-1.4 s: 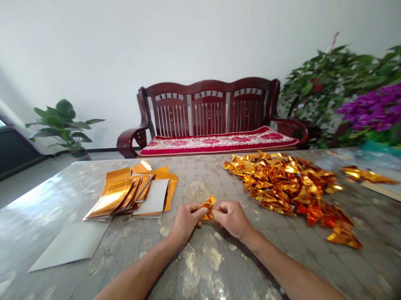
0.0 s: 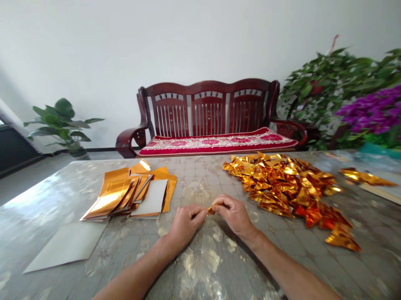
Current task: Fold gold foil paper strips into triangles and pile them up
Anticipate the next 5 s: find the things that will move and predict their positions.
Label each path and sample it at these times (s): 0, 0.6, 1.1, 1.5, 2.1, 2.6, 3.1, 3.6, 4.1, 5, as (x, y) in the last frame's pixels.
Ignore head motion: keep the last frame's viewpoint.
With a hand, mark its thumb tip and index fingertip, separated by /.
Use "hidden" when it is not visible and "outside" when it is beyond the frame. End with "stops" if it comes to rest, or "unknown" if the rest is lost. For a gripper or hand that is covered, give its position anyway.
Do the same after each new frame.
folded gold foil paper piece: (211, 211) (207, 213) (206, 210) (208, 210) (207, 208) (208, 212) (210, 211) (207, 202) (208, 205) (208, 218)
left hand: (206, 210)/(208, 221) (203, 209)/(207, 215) (203, 205)/(202, 216) (206, 208)/(206, 213) (203, 210)/(205, 212) (203, 211)/(208, 214) (206, 209)/(203, 215) (199, 210)/(202, 213) (214, 222)/(212, 216) (198, 195)/(202, 207)
right hand: (213, 206)/(213, 210) (211, 208)/(210, 208) (208, 210)/(203, 210) (207, 208)/(208, 211) (208, 209)/(207, 209) (212, 206)/(212, 211) (213, 200)/(214, 208) (209, 202)/(208, 203) (210, 203)/(207, 205) (208, 208)/(208, 216)

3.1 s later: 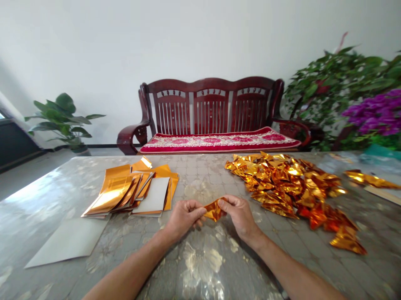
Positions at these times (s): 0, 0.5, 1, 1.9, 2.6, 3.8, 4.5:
folded gold foil paper piece: (214, 211) (210, 201) (211, 204) (211, 218) (212, 223) (204, 202) (206, 201)
left hand: (209, 209)/(206, 214) (202, 209)/(205, 212) (217, 222)/(216, 215) (201, 194)/(206, 206) (210, 208)/(207, 211) (196, 195)/(194, 200) (198, 196)/(195, 201)
right hand: (217, 199)/(217, 208) (213, 201)/(212, 202) (213, 203)/(210, 204) (211, 207)/(211, 215) (212, 210)/(213, 219) (216, 201)/(215, 200) (218, 198)/(219, 200)

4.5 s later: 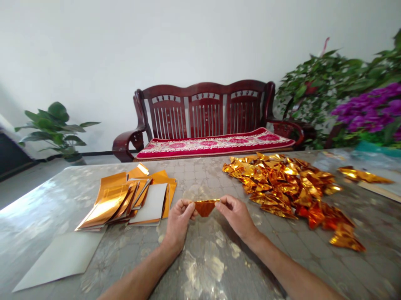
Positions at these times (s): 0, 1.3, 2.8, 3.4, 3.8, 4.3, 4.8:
folded gold foil paper piece: (204, 207) (208, 215) (207, 217) (208, 214) (209, 213) (208, 215) (207, 217)
left hand: (196, 202)/(193, 207) (207, 212)/(210, 205) (204, 210)/(204, 215) (206, 212)/(208, 208) (207, 213)/(207, 210) (204, 210)/(205, 216) (206, 211)/(207, 222)
right hand: (216, 203)/(218, 205) (211, 209)/(209, 212) (211, 212)/(211, 210) (216, 204)/(215, 207) (216, 204)/(217, 207) (216, 205)/(216, 209) (214, 208)/(215, 211)

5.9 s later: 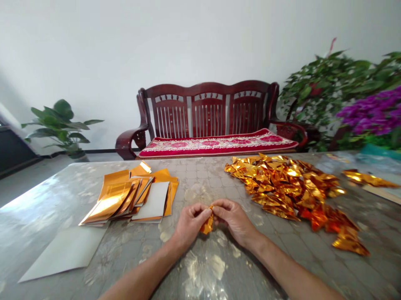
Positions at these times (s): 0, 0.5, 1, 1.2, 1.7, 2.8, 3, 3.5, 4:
folded gold foil paper piece: (207, 221) (211, 205) (207, 204) (208, 204) (207, 205) stops
left hand: (214, 208)/(212, 219) (208, 207)/(202, 196) (206, 205)/(204, 205) (204, 203)/(197, 196) (204, 201)/(198, 204) (204, 201)/(199, 198) (201, 201)/(200, 201) (197, 199)/(202, 199) (197, 207)/(201, 206)
right hand: (212, 207)/(211, 208) (221, 200)/(222, 202) (222, 204)/(222, 206) (220, 201)/(222, 203) (218, 201)/(223, 205) (218, 200)/(222, 204) (216, 201)/(221, 205) stops

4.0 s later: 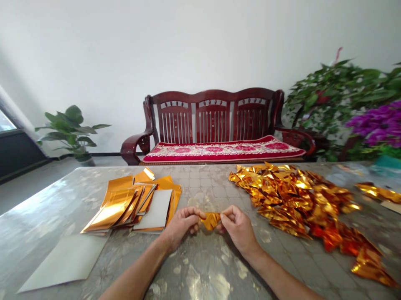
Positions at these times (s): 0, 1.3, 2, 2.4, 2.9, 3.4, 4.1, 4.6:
folded gold foil paper piece: (211, 221) (210, 220) (212, 219) (214, 219) (219, 215) (221, 215) (222, 218) (221, 214)
left hand: (201, 220)/(205, 218) (207, 219)/(203, 217) (207, 219)/(200, 221) (211, 218)/(203, 216) (214, 209)/(210, 209) (213, 215)/(218, 216) (214, 217)/(219, 220) (210, 215)/(214, 220)
right hand: (218, 213)/(225, 217) (219, 214)/(223, 216) (220, 215)/(224, 219) (220, 212)/(226, 215) (227, 209)/(233, 212) (232, 213)/(228, 214) (234, 216)/(226, 218) (234, 214)/(225, 207)

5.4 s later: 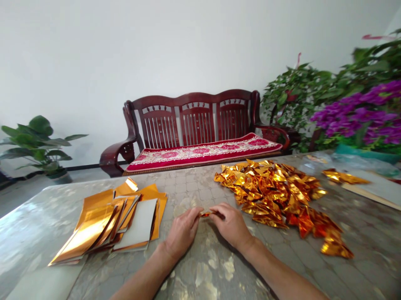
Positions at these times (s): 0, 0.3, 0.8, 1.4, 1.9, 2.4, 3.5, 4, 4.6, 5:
left hand: (198, 218)/(204, 212) (203, 216)/(207, 216) (200, 217)/(206, 218) (198, 214)/(203, 216) (197, 215)/(202, 215) (201, 212)/(197, 212) (200, 212)/(192, 205) (200, 216)/(194, 207) stops

